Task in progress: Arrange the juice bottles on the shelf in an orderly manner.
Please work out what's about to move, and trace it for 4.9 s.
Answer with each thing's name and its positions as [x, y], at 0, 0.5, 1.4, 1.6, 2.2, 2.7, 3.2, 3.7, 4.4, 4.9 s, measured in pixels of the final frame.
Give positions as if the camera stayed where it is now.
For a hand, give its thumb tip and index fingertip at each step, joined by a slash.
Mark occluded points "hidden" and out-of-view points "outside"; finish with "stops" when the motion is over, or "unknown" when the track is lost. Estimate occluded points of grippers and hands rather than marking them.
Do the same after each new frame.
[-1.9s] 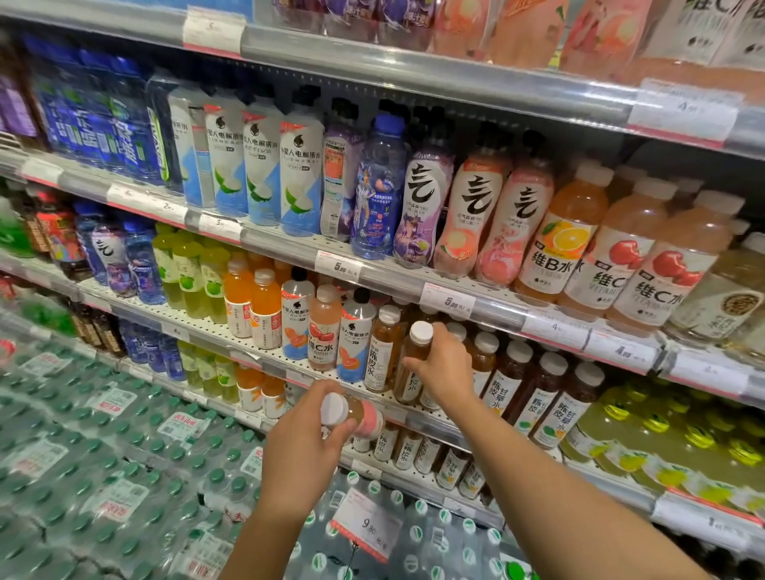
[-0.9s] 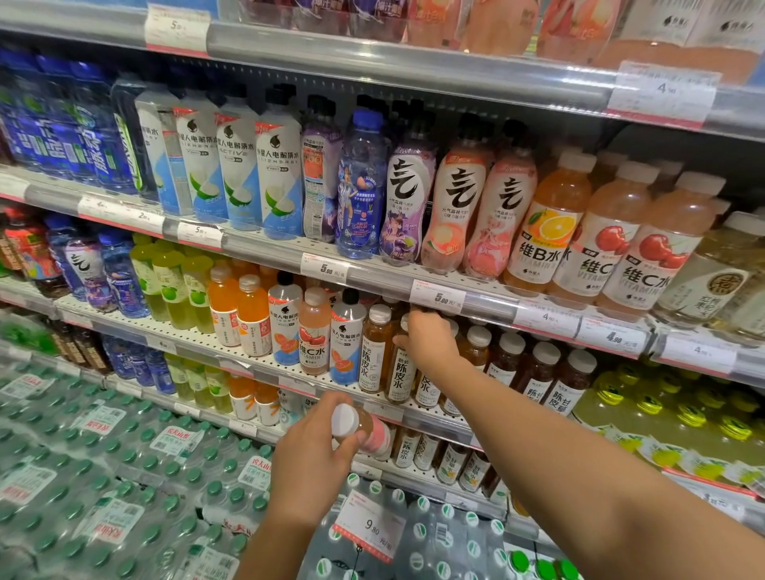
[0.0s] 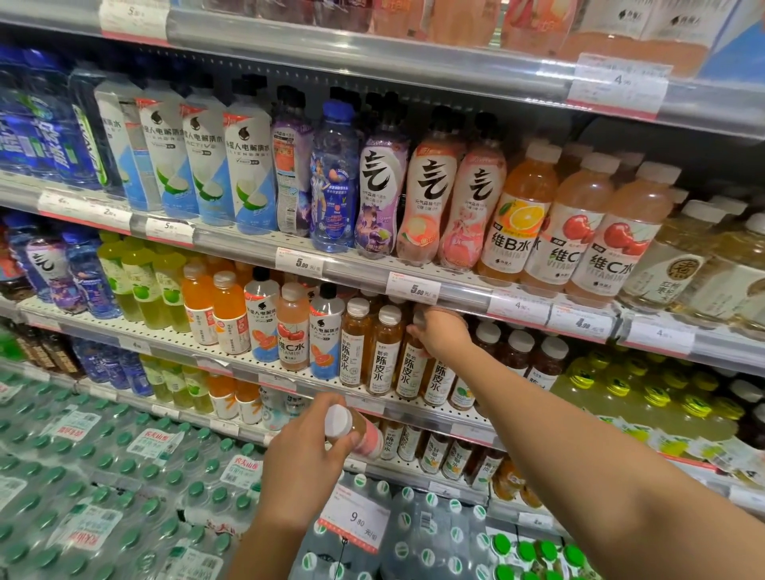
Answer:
peach juice bottle with pink label: [360, 433] [358, 435] [510, 459] [594, 488] [697, 495] [699, 490] [695, 495] [708, 510] [708, 515] [714, 518]
left hand: [360, 432]/[344, 412] [360, 433]/[344, 415] [521, 435]/[494, 413] [625, 472]/[588, 436] [466, 349]/[459, 317] [460, 338]/[442, 332] [464, 342]/[446, 334] [441, 350]/[437, 335] [461, 353]/[451, 328] [464, 346]/[453, 330]
right hand: [409, 327]/[417, 327] [411, 330]/[417, 321] [499, 499]/[498, 427] [573, 513]/[571, 456] [676, 517]/[690, 477] [692, 512]/[685, 466] [675, 514]/[690, 474] [689, 530]/[707, 489] [687, 537]/[702, 493] [693, 538]/[711, 497]

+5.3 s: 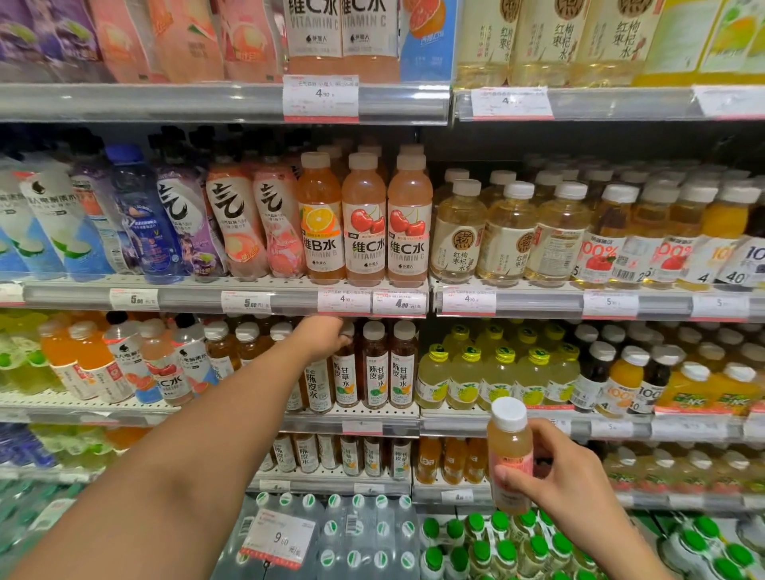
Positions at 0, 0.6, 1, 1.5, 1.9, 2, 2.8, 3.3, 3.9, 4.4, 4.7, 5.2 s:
peach juice bottle with pink label: [510, 456] [518, 463] [534, 469] [538, 474] [548, 478] [547, 478] [563, 483] [563, 488] [620, 445] outside outside outside
left hand: [349, 337]/[343, 326] [354, 343]/[346, 331] [385, 342]/[366, 338] [384, 342]/[367, 343] [389, 344]/[370, 332] [398, 345]/[375, 337] [415, 346]/[393, 339] [413, 345]/[393, 339] [471, 390]/[475, 360] [688, 323]/[692, 291] outside outside
right hand: [495, 479]/[510, 439] [500, 486]/[515, 445] [516, 495]/[530, 453] [520, 499]/[534, 455] [526, 501]/[543, 461] [526, 501]/[541, 460] [542, 510]/[558, 468] [543, 510]/[560, 471] [589, 463]/[602, 430] [748, 388]/outside outside outside

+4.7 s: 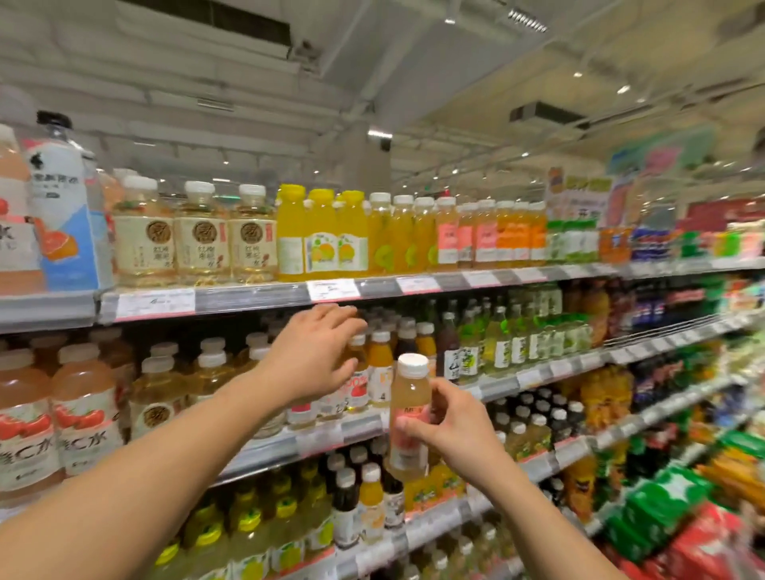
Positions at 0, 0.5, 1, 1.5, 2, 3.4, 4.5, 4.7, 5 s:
peach juice bottle with pink label: [410, 416] [478, 320] [485, 227] [483, 237] stops
dark purple 100% juice bottle: [406, 366] [406, 366] [406, 366] [406, 366] [406, 366] [406, 366] [408, 369] [411, 369] [420, 372]
left hand: [362, 358]/[368, 316] [446, 314]/[441, 276] [467, 305]/[449, 287] [463, 309]/[451, 288] [461, 310]/[450, 288] [443, 319]/[435, 282] [394, 451]/[383, 448] [394, 462]/[387, 457] [410, 479]/[398, 471]
right hand: [397, 425]/[409, 401] [474, 317]/[483, 302] [489, 224]/[503, 212] [461, 230]/[478, 219] [465, 231]/[487, 219] [475, 317]/[474, 308] [407, 348]/[409, 338] [411, 347]/[414, 332] [424, 363]/[422, 348]

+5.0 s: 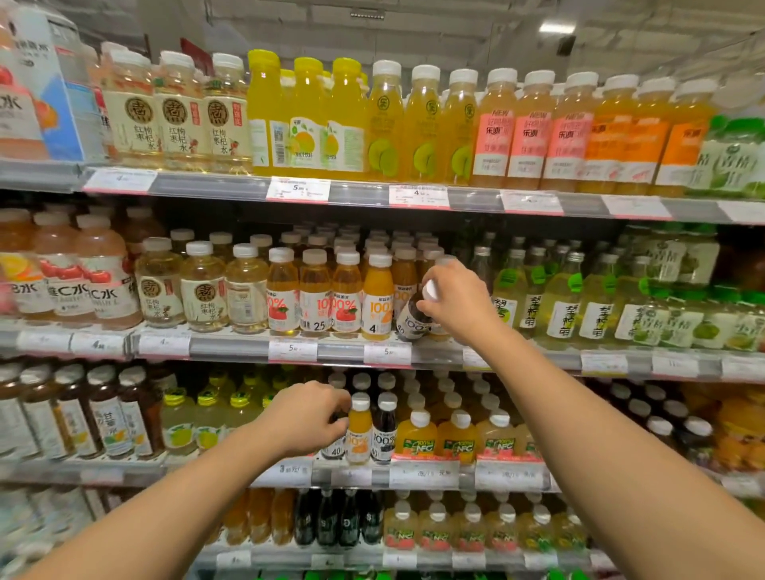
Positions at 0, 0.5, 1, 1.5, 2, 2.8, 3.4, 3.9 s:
dark purple 100% juice bottle: [418, 311] [447, 387] [457, 487] [470, 485] [453, 476] [358, 411] [354, 428] [355, 402]
orange 100% juice bottle: [359, 429] [359, 430] [359, 432] [360, 433] [357, 429] [315, 401] [303, 409] [340, 424]
left hand: [350, 419]/[351, 407] [366, 436]/[361, 412] [369, 416]/[373, 388] [360, 412]/[367, 397] [355, 417]/[359, 392] [309, 377]/[308, 355] [302, 388]/[302, 361] [342, 398]/[336, 381]
right hand: [416, 300]/[423, 282] [451, 371]/[455, 345] [456, 460]/[467, 433] [468, 454]/[482, 435] [450, 450]/[463, 431] [360, 394]/[365, 375] [355, 406]/[358, 401] [321, 440]/[331, 404]

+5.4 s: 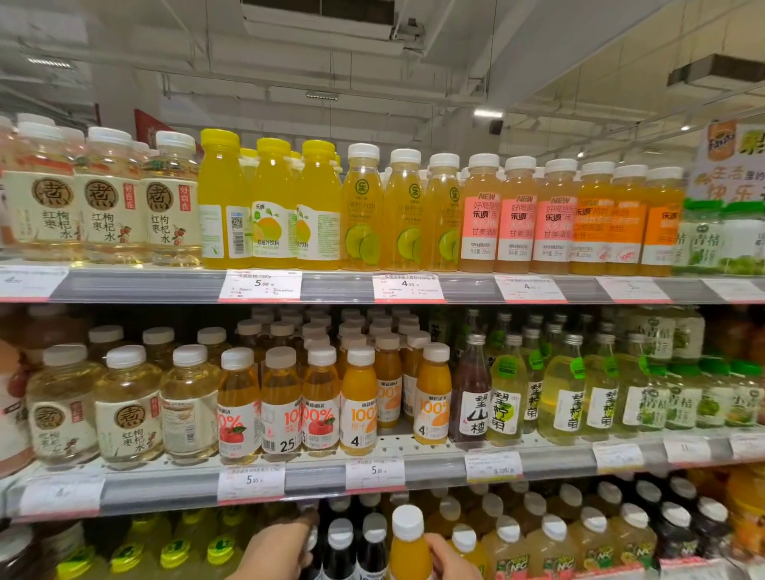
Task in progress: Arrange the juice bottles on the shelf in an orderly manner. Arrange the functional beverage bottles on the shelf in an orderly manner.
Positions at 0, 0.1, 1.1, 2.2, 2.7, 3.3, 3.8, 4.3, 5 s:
orange 100% juice bottle: hidden hidden [434, 409] [398, 396] stops

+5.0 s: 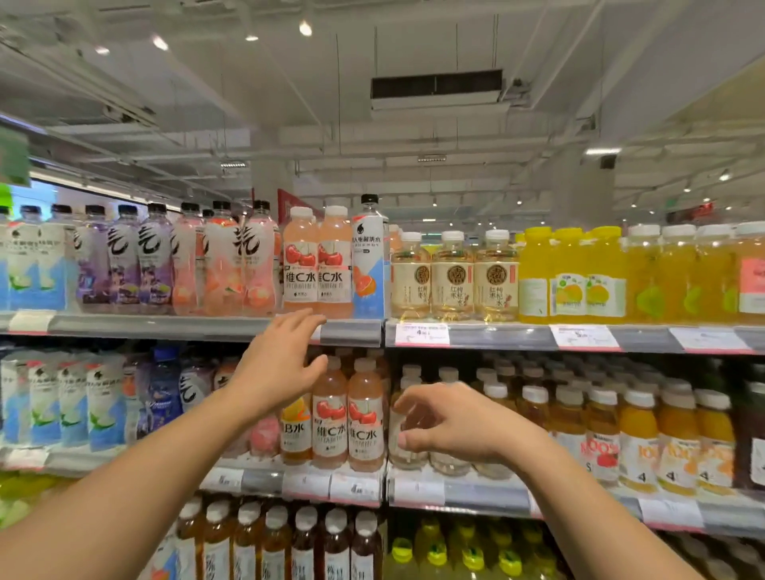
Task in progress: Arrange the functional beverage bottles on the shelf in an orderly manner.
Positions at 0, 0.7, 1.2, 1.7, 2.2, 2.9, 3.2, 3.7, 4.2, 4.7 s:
blue and white grapefruit electrolyte bottle with black cap: [369, 258] [369, 258] [367, 260] [336, 275] [289, 443] outside outside outside outside outside
cherry vitamin C water bottle: [132, 538] [132, 538] [132, 538] [132, 538] [132, 538] [132, 538] [132, 538] [132, 538] [124, 542] [98, 546]
left hand: [325, 357]/[324, 315] [314, 376]/[317, 329] [307, 375]/[312, 327] [299, 380]/[308, 329] [218, 493]/[240, 465] outside outside [50, 561]/[84, 518] [123, 527]/[140, 505] [83, 556]/[99, 533]
right hand: [392, 438]/[392, 406] [359, 230]/[385, 200] [340, 248]/[379, 221] [319, 286]/[342, 248] [268, 465]/[289, 413] outside/[187, 569] outside/[167, 549] outside/[146, 520] outside/[114, 549] outside/[76, 549]

